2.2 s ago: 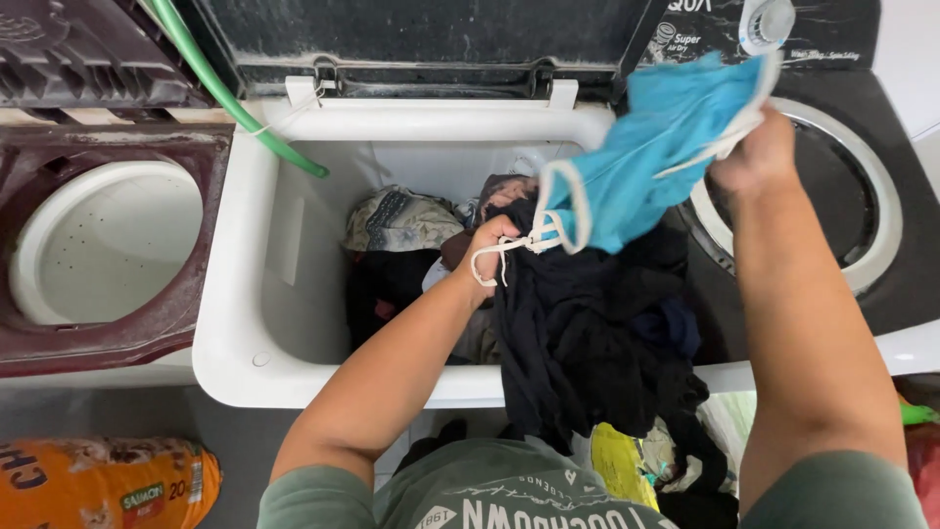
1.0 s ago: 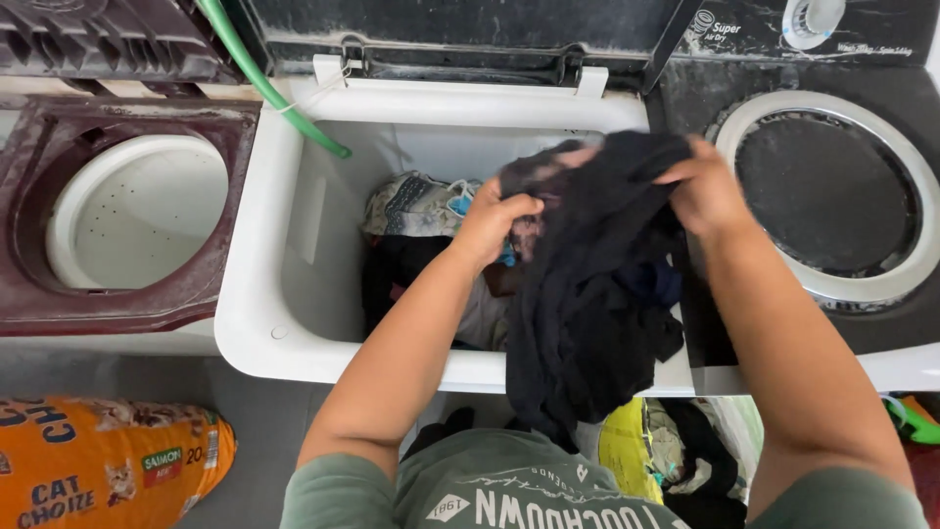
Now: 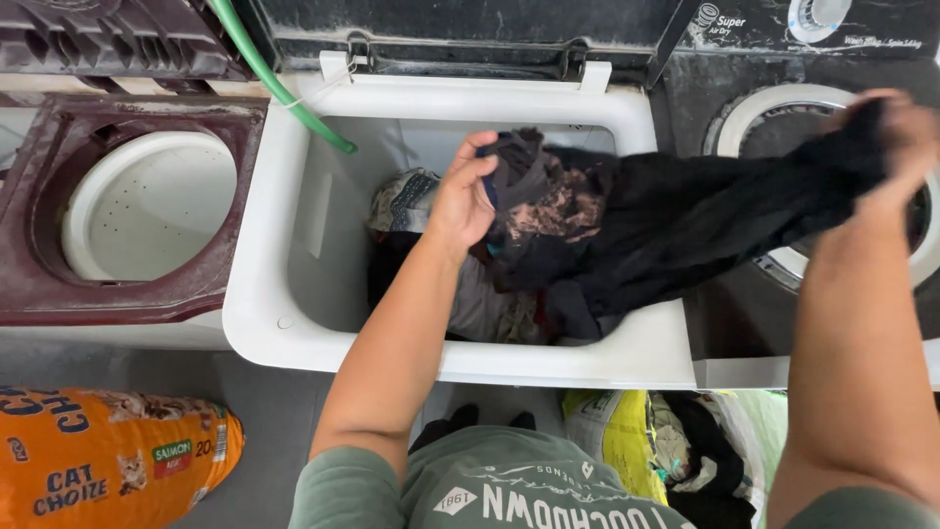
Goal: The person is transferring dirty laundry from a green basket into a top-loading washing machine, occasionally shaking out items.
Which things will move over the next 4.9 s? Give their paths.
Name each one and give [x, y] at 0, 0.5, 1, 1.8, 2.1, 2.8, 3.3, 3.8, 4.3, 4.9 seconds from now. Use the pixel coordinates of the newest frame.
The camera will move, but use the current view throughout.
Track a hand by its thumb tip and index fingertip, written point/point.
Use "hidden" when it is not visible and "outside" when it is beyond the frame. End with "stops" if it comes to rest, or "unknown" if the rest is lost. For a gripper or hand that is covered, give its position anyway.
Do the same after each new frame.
navy blue underwear: [493, 184] [494, 190] [487, 149] [527, 150] [502, 214] [517, 211] [502, 185] [489, 167] [424, 216] [424, 216]
dark garment with bleach stains: [551, 206] [574, 214] [580, 205] [608, 238] [568, 274] [625, 247] [571, 278] [599, 223] [565, 211] [539, 190]
left hand: [493, 162]/[491, 141] [477, 157]/[479, 121] [468, 143]/[460, 95] [471, 181]/[454, 102] [523, 206]/[521, 122] [472, 154]/[500, 163] [488, 166]/[479, 122] [430, 145]/[430, 131] [539, 199]/[541, 175] [501, 159]/[492, 142]
right hand: [808, 114]/[808, 98] [591, 160]/[593, 138] [612, 162]/[602, 143] [624, 149]/[617, 143] [528, 242]/[529, 215] [605, 167]/[594, 172] [560, 203]/[557, 200] [636, 130]/[626, 141] [610, 166]/[603, 136] [547, 202]/[548, 196]

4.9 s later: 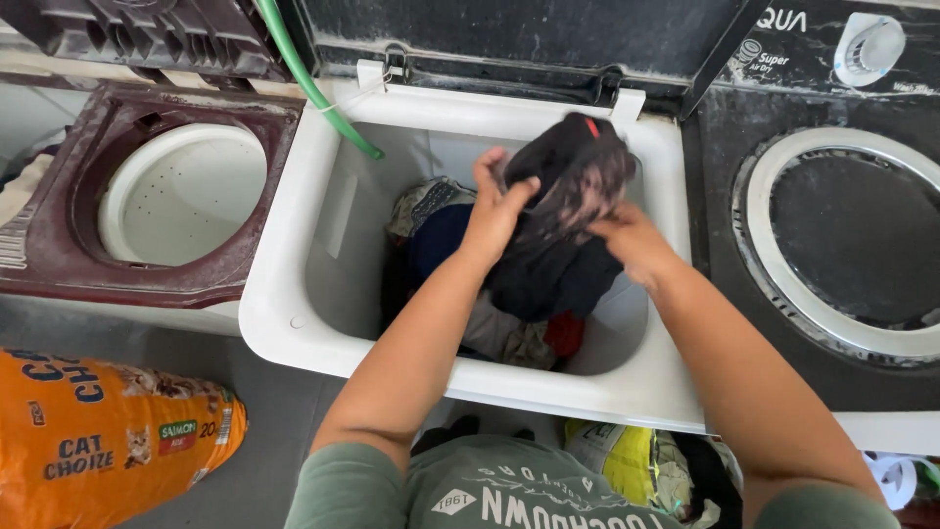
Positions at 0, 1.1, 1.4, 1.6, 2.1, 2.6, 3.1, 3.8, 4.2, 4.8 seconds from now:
dark garment with bleach stains: [562, 213] [558, 249] [558, 261] [558, 256] [590, 233] [554, 232] [551, 264] [561, 269] [527, 249] [502, 223]
left hand: [528, 178]/[521, 161] [568, 220]/[575, 187] [573, 221]/[565, 205] [539, 200]/[544, 201] [547, 222]/[540, 205] [480, 157]/[489, 148] [556, 237]/[553, 191] [568, 219]/[559, 194] [545, 190]/[547, 174] [466, 181]/[463, 154]
right hand: [570, 226]/[571, 220] [589, 212]/[596, 204] [602, 203]/[604, 203] [605, 199]/[600, 205] [708, 143]/[684, 163] [646, 191]/[640, 189] [604, 213]/[595, 199] [621, 220]/[614, 205] [576, 246]/[577, 232] [593, 204]/[589, 203]

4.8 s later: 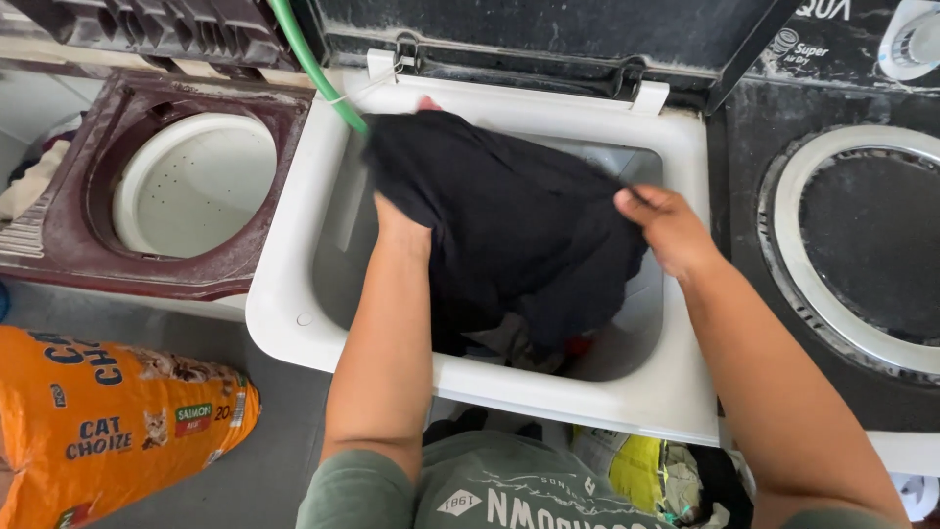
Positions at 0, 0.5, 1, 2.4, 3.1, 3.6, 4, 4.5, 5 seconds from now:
dark garment with bleach stains: [514, 220] [631, 221] [548, 205] [608, 218] [555, 226] [601, 224] [652, 205] [623, 235] [563, 188]
left hand: [478, 176]/[476, 149] [611, 254]/[606, 236] [506, 163]/[548, 163] [591, 234]/[574, 222] [537, 215]/[545, 148] [587, 244]/[585, 224] [574, 248]/[581, 250] [522, 216]/[514, 211] [439, 128]/[438, 100]
right hand: [611, 202]/[607, 200] [689, 159]/[685, 175] [557, 268]/[565, 215] [693, 161]/[695, 173] [581, 254]/[586, 223] [657, 182]/[662, 172] [774, 163]/[766, 134] [769, 185]/[753, 189] [713, 165]/[708, 164]

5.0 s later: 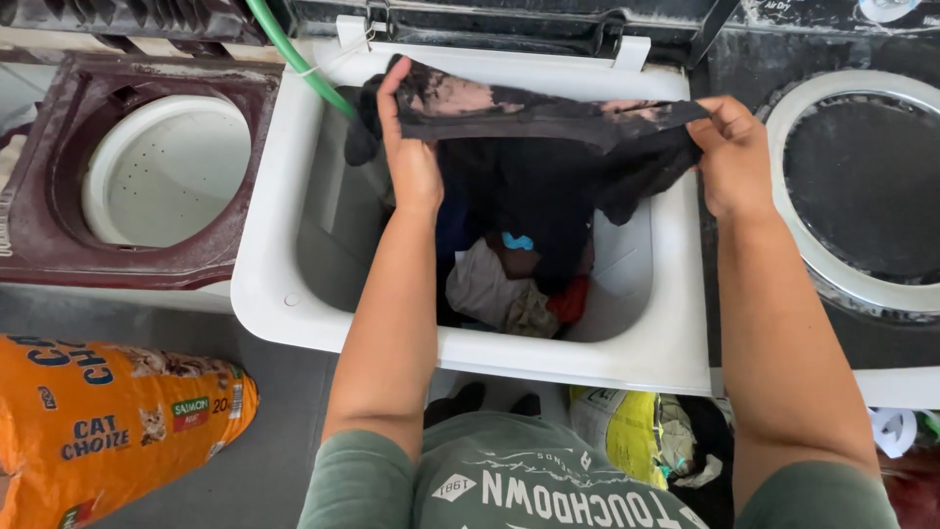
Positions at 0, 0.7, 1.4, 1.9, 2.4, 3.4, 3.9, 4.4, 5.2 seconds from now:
dark garment with bleach stains: [543, 150] [539, 173] [526, 157] [579, 158] [594, 204] [431, 264] [411, 271] stops
left hand: [412, 94]/[410, 65] [557, 184]/[537, 116] [468, 118]/[472, 143] [439, 82]/[439, 77] [397, 150]/[391, 140] [392, 123]/[393, 120] [385, 119]/[389, 119] [445, 175]/[449, 172] [589, 375]/[602, 366]
right hand: [695, 120]/[690, 119] [637, 143]/[648, 132] [573, 200]/[577, 162] [693, 123]/[702, 115] [628, 167]/[632, 140] [426, 207]/[423, 188] [449, 196]/[444, 185] [595, 207]/[591, 198] [918, 415]/[929, 417]

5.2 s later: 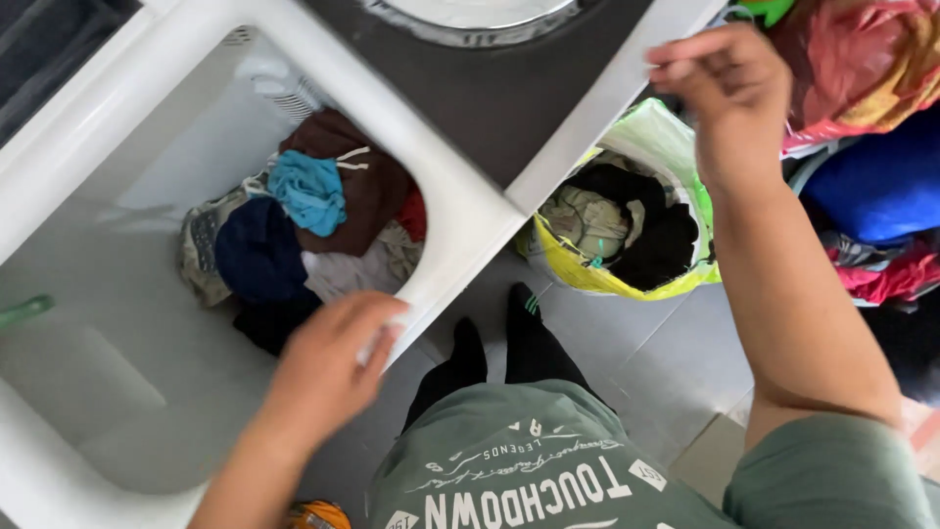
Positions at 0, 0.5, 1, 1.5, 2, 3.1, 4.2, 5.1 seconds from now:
beige cloth with pink pattern: [634, 220] [634, 220] [633, 213] [634, 212] [738, 118] [187, 179] hidden hidden
black trousers: [646, 235] [646, 235] [653, 213] [654, 222] [758, 56] [392, 189] [188, 239] [200, 328]
left hand: [402, 328]/[409, 306] [573, 267]/[581, 242] [561, 274]/[558, 264] [565, 273]/[563, 259] [641, 222]/[644, 185] [43, 204]/[67, 210] outside [191, 215]/[187, 221]
right hand: [649, 77]/[654, 73] [640, 214]/[636, 207] [617, 226]/[629, 222] [669, 194]/[660, 190] [866, 130]/[823, 80] [339, 0]/[351, 5] outside [195, 259]/[122, 203]

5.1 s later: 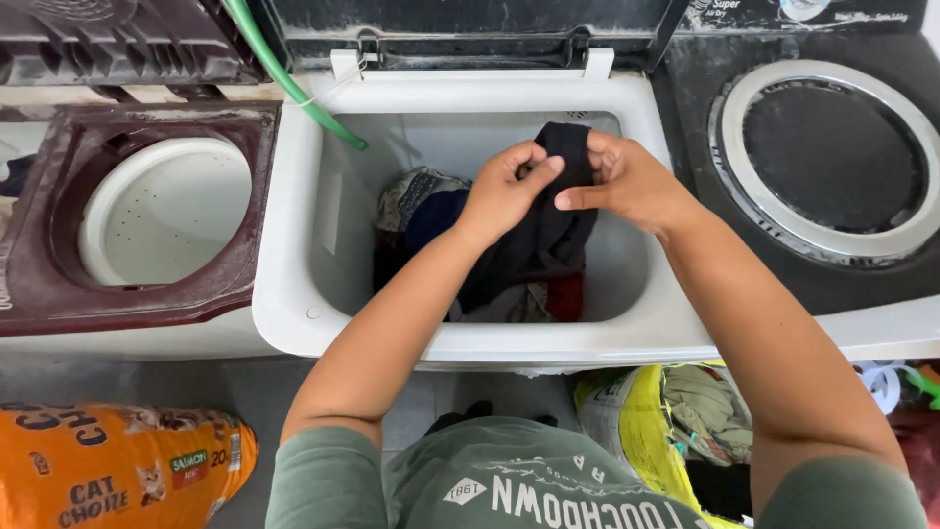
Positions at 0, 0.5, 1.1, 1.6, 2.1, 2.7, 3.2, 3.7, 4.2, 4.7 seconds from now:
black trousers: [540, 228] [525, 214] [494, 219] [470, 229] [496, 190] [484, 185] [517, 203] [520, 183] [521, 191] [533, 160]
left hand: [567, 175]/[549, 175] [534, 153]/[526, 159] [499, 177]/[510, 191] [501, 200]/[510, 200] [470, 148]/[474, 148] [447, 119]/[459, 128] [474, 181]/[466, 149] [500, 174]/[479, 145] [433, 124]/[436, 119] [412, 127]/[407, 127]
right hand: [553, 196]/[549, 143] [564, 131]/[557, 126] [524, 192]/[529, 129] [536, 182]/[526, 156] [564, 157]/[566, 154] [556, 160]/[560, 151] [600, 115]/[600, 109] [583, 138]/[585, 128] [628, 100]/[630, 106] [675, 86]/[676, 87]

